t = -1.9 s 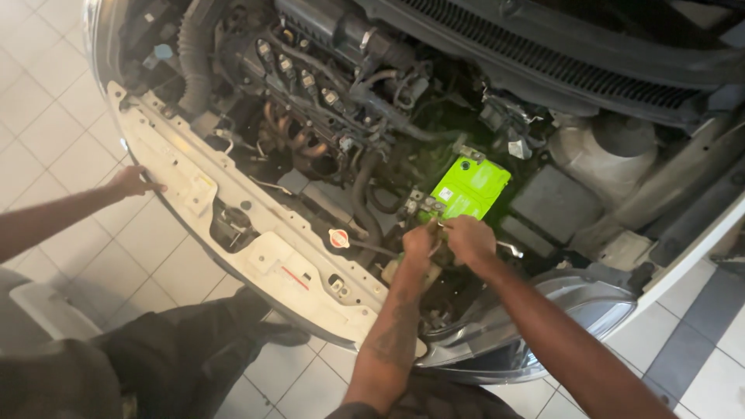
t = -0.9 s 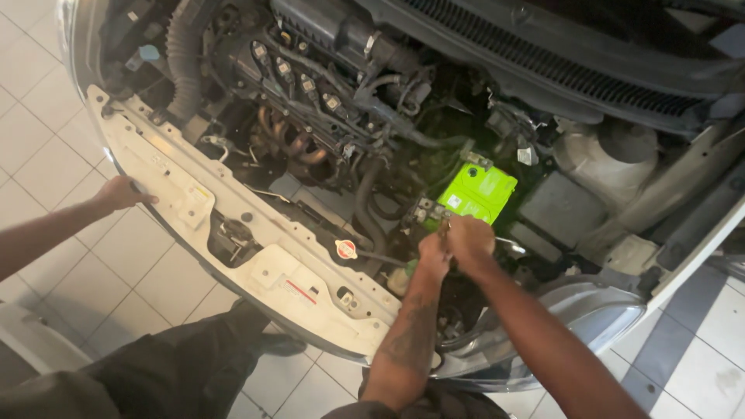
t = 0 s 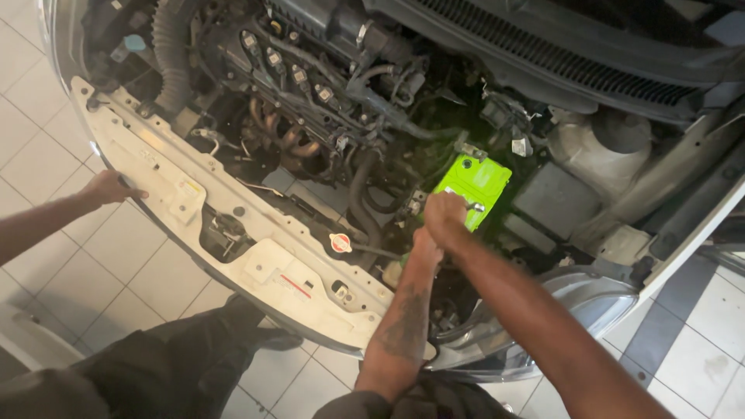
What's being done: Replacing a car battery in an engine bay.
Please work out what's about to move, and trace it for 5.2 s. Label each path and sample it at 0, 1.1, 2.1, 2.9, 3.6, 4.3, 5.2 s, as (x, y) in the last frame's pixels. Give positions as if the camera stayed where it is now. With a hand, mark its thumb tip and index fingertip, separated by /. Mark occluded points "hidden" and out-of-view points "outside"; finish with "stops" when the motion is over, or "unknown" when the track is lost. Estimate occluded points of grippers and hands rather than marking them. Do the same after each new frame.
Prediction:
silver offset ring wrench: (463, 211) (487, 248) (492, 246) (458, 215) (449, 219) (458, 223) (462, 226)
left hand: (452, 241)/(450, 226) (441, 223)/(442, 234) (447, 224)/(450, 234) (447, 218)/(446, 222) (441, 205)/(438, 201) (453, 234)/(453, 222) (447, 242)/(449, 233)
right hand: (436, 215)/(438, 216) (455, 236)/(453, 231) (455, 235)/(456, 234) (440, 219)/(442, 211) (434, 224)/(438, 218) (437, 222)/(439, 216) (439, 232)/(442, 227)

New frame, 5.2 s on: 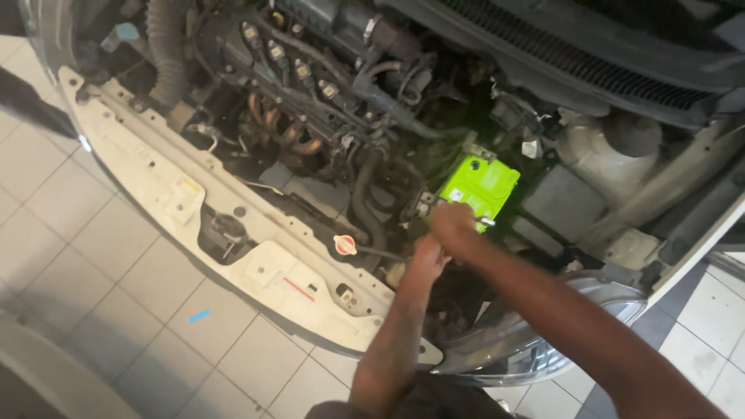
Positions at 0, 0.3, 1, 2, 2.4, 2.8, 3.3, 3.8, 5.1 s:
silver offset ring wrench: (470, 222) (537, 196) (521, 172) (534, 190) (517, 162) (537, 183) (519, 162) (534, 188) (541, 185)
left hand: (452, 238)/(455, 229) (481, 189)/(484, 184) (482, 170)/(494, 169) (476, 172)/(493, 174) (473, 170)/(491, 173) (479, 170)/(492, 170) (474, 173)/(488, 175) (473, 169)/(489, 171) (466, 162)/(493, 167)
right hand: (446, 228)/(449, 223) (500, 190)/(496, 183) (494, 170)/(494, 173) (503, 179)/(501, 171) (490, 166)/(494, 167) (504, 175)/(502, 167) (494, 164)/(496, 165) (504, 175)/(503, 168) (507, 169)/(507, 165)

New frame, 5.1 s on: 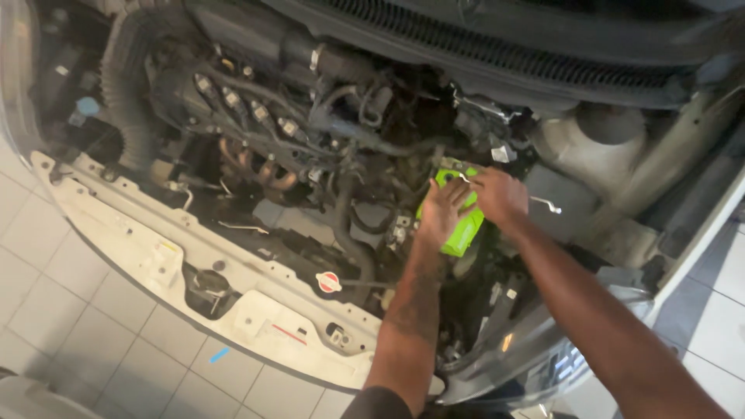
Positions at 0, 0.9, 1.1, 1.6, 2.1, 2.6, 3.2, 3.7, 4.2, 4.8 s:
silver offset ring wrench: (511, 193) (510, 185) (500, 166) (509, 190) (485, 155) (479, 170) (514, 192) (477, 169) (512, 196) (512, 198)
left hand: (429, 177)/(462, 174) (432, 176)/(458, 177) (446, 174)/(456, 175) (451, 175)/(458, 175) (464, 176)/(463, 177) (448, 172)/(459, 163) (464, 181)/(469, 183) (463, 186)/(466, 184) (463, 188)/(462, 185) (456, 178)/(462, 176)
right hand: (471, 181)/(471, 176) (470, 184)/(471, 180) (462, 171)/(465, 172) (469, 182)/(466, 176) (458, 175)/(461, 174) (456, 179)/(457, 180) (478, 186)/(475, 180) (452, 178)/(455, 176) (476, 191)/(476, 182) (471, 187)/(469, 179)

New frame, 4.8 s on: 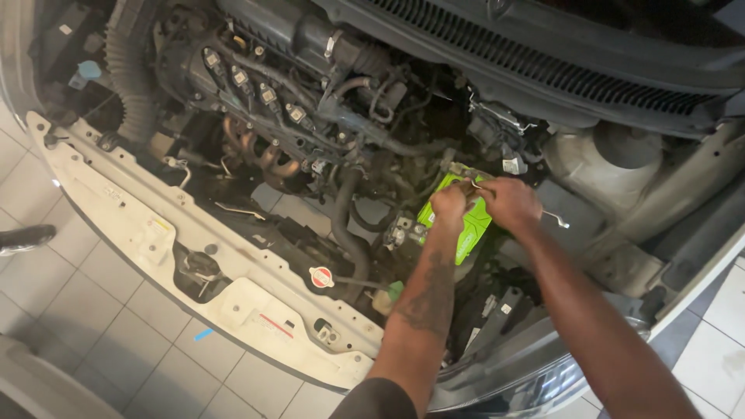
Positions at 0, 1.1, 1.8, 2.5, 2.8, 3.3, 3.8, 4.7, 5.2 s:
silver offset ring wrench: (520, 204) (509, 186) (514, 189) (519, 202) (503, 183) (521, 199) (522, 201) outside outside
left hand: (463, 179)/(470, 178) (460, 185)/(470, 181) (458, 185)/(471, 181) (461, 182)/(470, 180) (462, 180)/(473, 180) (464, 181)/(471, 180) (463, 187)/(472, 184) outside outside
right hand: (479, 189)/(478, 181) (477, 186)/(481, 187) (481, 187)/(481, 189) (478, 189)/(479, 188) (473, 176)/(476, 181) (486, 196)/(485, 193) (485, 195)/(482, 193) outside outside

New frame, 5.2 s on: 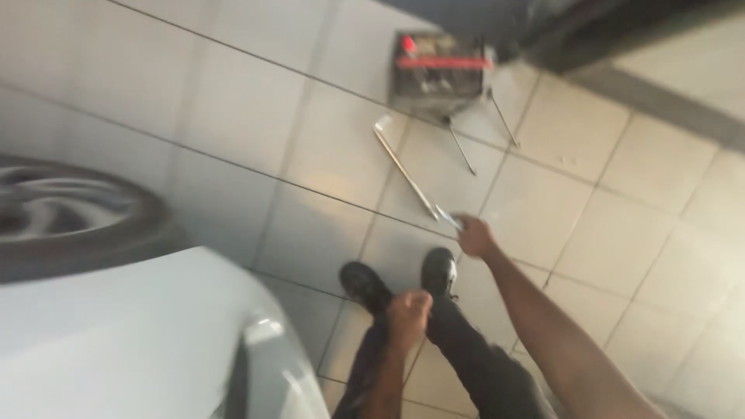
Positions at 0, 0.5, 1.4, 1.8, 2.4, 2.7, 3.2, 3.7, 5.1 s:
silver offset ring wrench: (459, 227) (413, 205) (413, 205) (413, 205) hidden hidden hidden hidden hidden
black battery hold-down bracket with rods: (468, 107) (468, 107) (532, 316) hidden outside outside hidden outside outside
left hand: (426, 299)/(426, 299) (356, 249)/(349, 249) (492, 365)/(452, 267) unknown
right hand: (466, 234)/(458, 219) (438, 160)/(446, 149) (609, 342)/(591, 324) unknown

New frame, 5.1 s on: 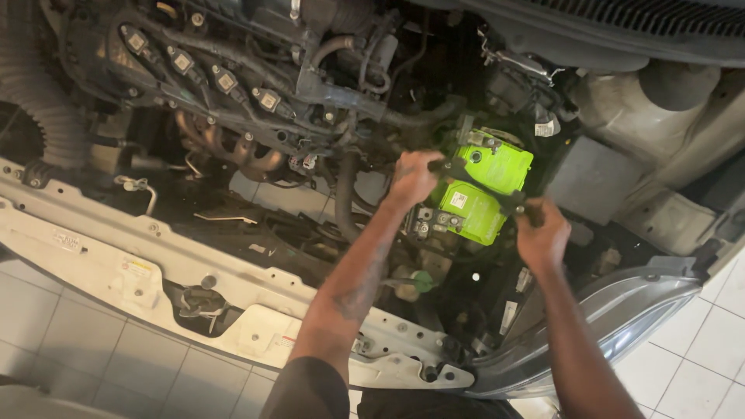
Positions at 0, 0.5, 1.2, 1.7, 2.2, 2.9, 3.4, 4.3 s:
black battery hold-down bracket with rods: (484, 189) (483, 201) (475, 195) (475, 188) (471, 198) (471, 201) (476, 195) (484, 192)
left hand: (444, 172)/(439, 158) (445, 174)/(448, 169) (441, 179)/(441, 172) (440, 186)/(436, 175) (436, 183)/(438, 169) (436, 180)/(443, 164) (442, 180)/(441, 165) (436, 183)/(439, 172)
right hand: (519, 214)/(526, 206) (513, 231)/(521, 224) (508, 229)/(517, 215) (512, 225)/(520, 208) (506, 233)/(515, 218) (505, 233)/(513, 220) (507, 233)/(514, 220) (529, 213)/(537, 187)

